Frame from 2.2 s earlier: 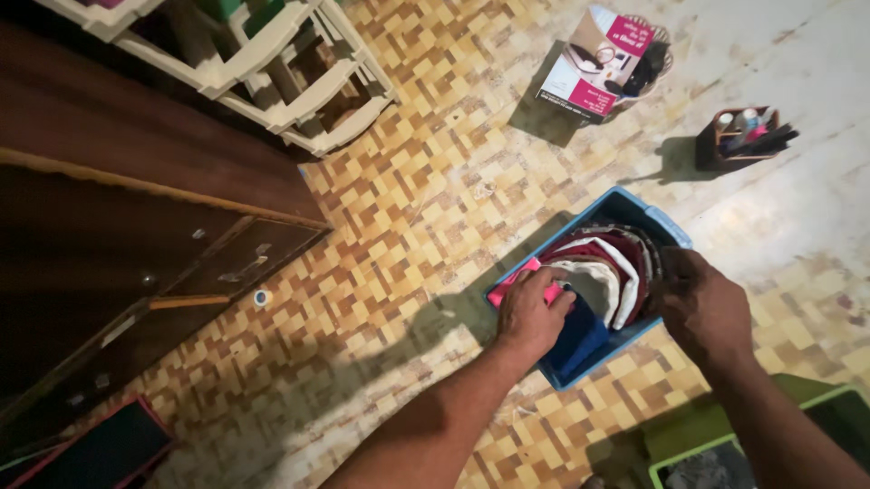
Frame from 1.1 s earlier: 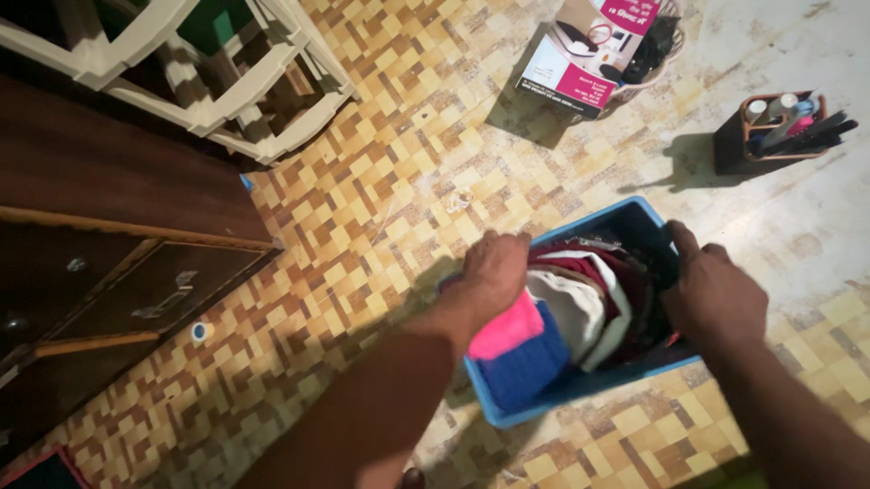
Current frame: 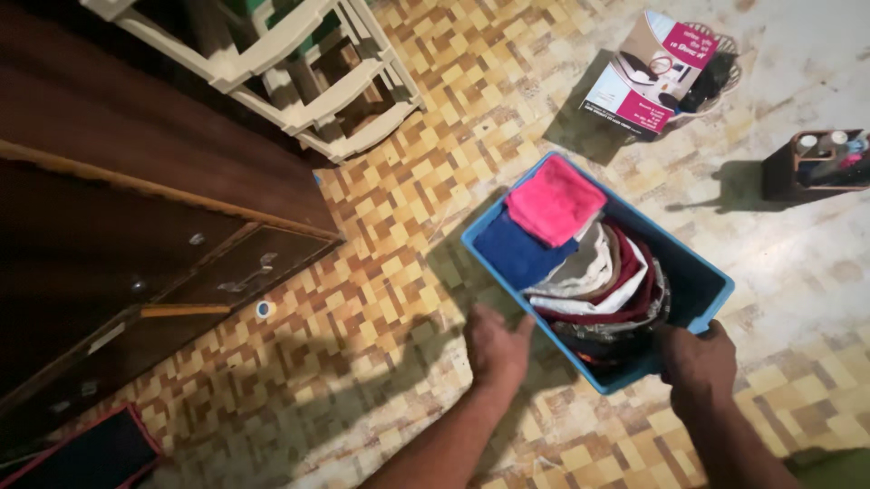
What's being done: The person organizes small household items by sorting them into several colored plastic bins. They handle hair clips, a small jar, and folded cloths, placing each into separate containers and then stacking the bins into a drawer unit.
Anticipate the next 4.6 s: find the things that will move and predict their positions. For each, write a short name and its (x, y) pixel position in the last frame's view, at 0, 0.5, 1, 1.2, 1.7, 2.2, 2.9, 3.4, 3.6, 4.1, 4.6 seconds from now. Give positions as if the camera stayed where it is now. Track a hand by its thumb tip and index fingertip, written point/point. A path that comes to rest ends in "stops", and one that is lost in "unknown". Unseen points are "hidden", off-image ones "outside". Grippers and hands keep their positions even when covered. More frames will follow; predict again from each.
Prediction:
blue plastic bin of folded cloths: (595, 272) (561, 233) (542, 178) (494, 145) (297, 102) (252, 76) (268, 35) (276, 17) (267, 1) outside outside
left hand: (531, 310)/(495, 309) (499, 295)/(475, 276) (415, 274)/(413, 256) (352, 256)/(351, 230) (178, 222)/(203, 196) (160, 180)/(188, 163) (177, 106)/(197, 89) (193, 102)/(206, 85) (195, 97)/(208, 85) (175, 56)/(184, 51) (182, 23)/(192, 40)
right hand: (659, 323)/(672, 325) (638, 322)/(660, 313) (724, 301)/(756, 282) (710, 282)/(734, 254) (458, 234)/(503, 225) (363, 144)/(394, 176) (379, 38)/(400, 69) (370, 50)/(408, 49) (345, 28)/(388, 26) outside outside

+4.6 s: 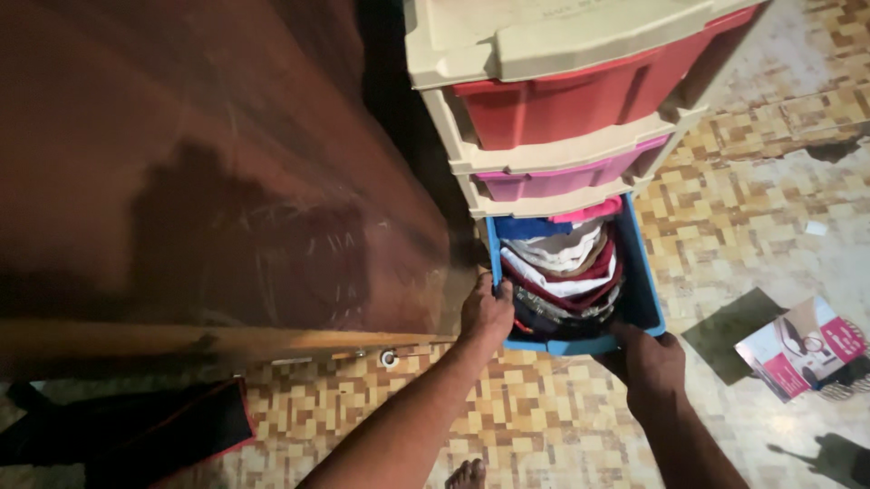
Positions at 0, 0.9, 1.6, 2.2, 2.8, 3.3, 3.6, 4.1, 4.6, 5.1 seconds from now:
blue plastic bin of folded cloths: (568, 265) (559, 209) (559, 199) (550, 215) stops
left hand: (508, 282)/(498, 277) (525, 232)/(531, 232) (534, 217)/(536, 208) (574, 248)/(564, 240) (670, 334)/(652, 297) outside/(799, 464) outside outside outside outside
right hand: (620, 325)/(618, 325) (572, 230)/(569, 226) (560, 214)/(566, 203) (588, 257)/(605, 237) (670, 358)/(688, 313) outside outside outside outside outside

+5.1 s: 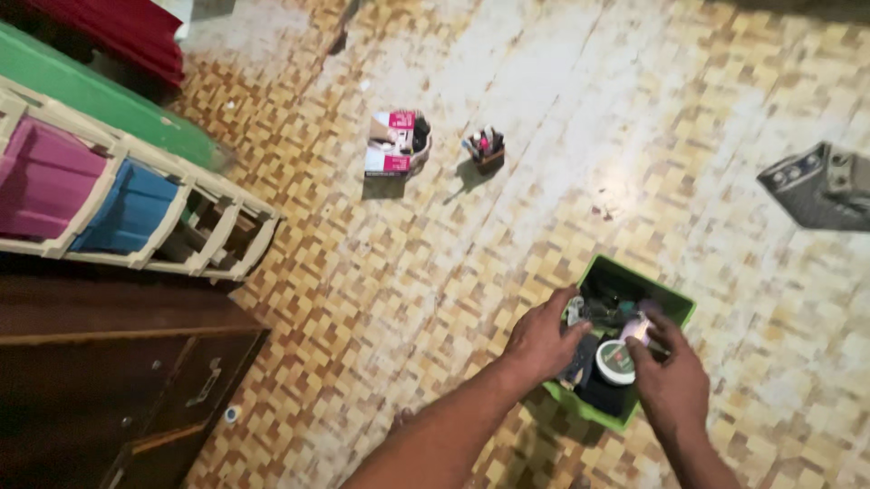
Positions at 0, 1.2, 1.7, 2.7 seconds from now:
green plastic bin of small items: (618, 342) (609, 353) (603, 350) (478, 306)
left hand: (587, 323)/(573, 287) (572, 325)/(563, 302) (553, 330)/(552, 313) (402, 321)/(396, 307)
right hand: (627, 339)/(649, 310) (619, 349)/(633, 332) (620, 362)/(627, 336) (510, 332)/(479, 277)

